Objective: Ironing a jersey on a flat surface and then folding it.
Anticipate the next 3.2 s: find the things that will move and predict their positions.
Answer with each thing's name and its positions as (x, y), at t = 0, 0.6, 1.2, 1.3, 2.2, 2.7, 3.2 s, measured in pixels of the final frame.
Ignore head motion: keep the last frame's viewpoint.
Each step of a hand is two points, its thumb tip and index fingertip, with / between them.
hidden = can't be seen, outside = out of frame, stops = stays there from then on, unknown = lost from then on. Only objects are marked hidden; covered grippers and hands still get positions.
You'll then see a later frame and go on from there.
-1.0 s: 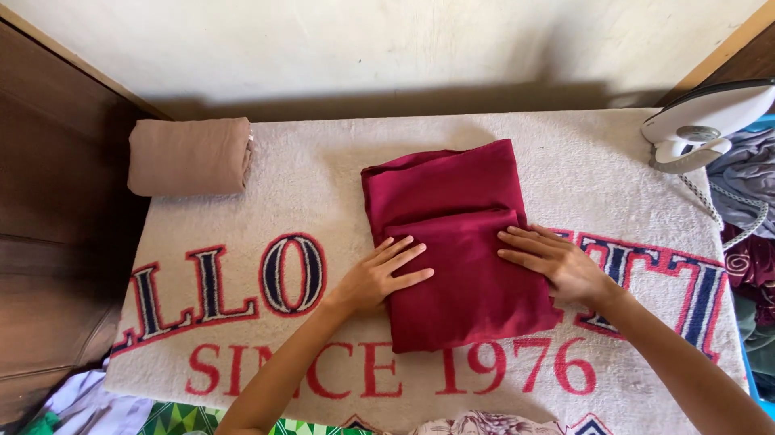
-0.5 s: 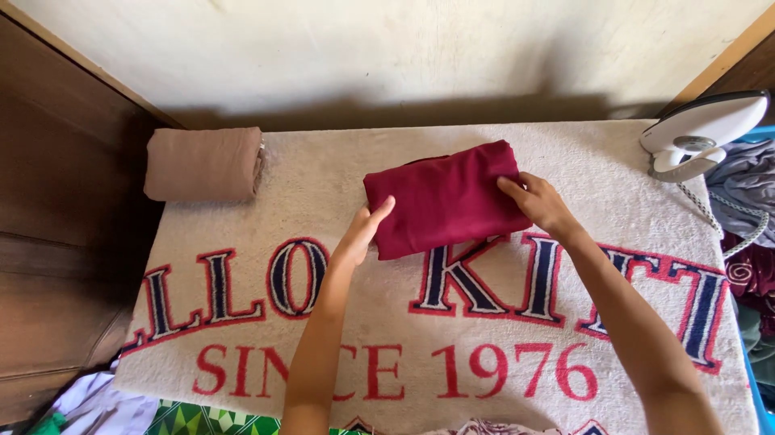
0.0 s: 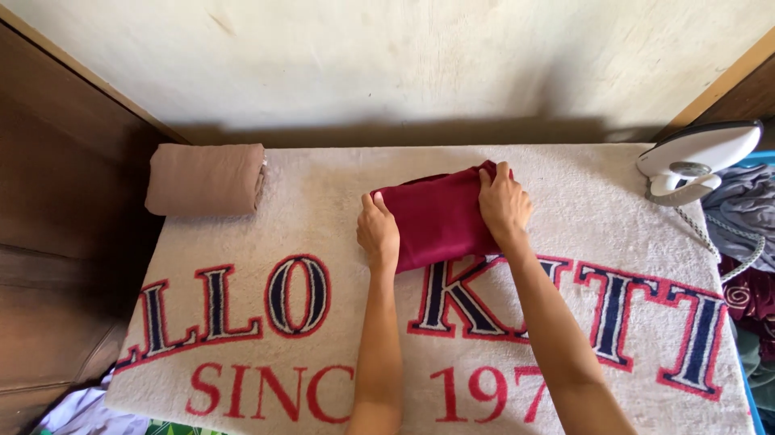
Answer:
maroon jersey: (438, 219) (445, 234) (449, 229) (444, 230) (331, 198) (214, 184) (207, 170)
left hand: (379, 193)/(375, 202) (418, 208)/(406, 185) (429, 229)/(399, 204) (404, 229)/(362, 220) (266, 209)/(252, 186) (159, 193)/(159, 198) (153, 175)/(131, 175)
right hand: (481, 172)/(498, 175) (462, 191)/(470, 181) (474, 207)/(488, 186) (487, 207)/(516, 186) (380, 188)/(377, 167) (250, 177)/(258, 151) (242, 170)/(260, 135)

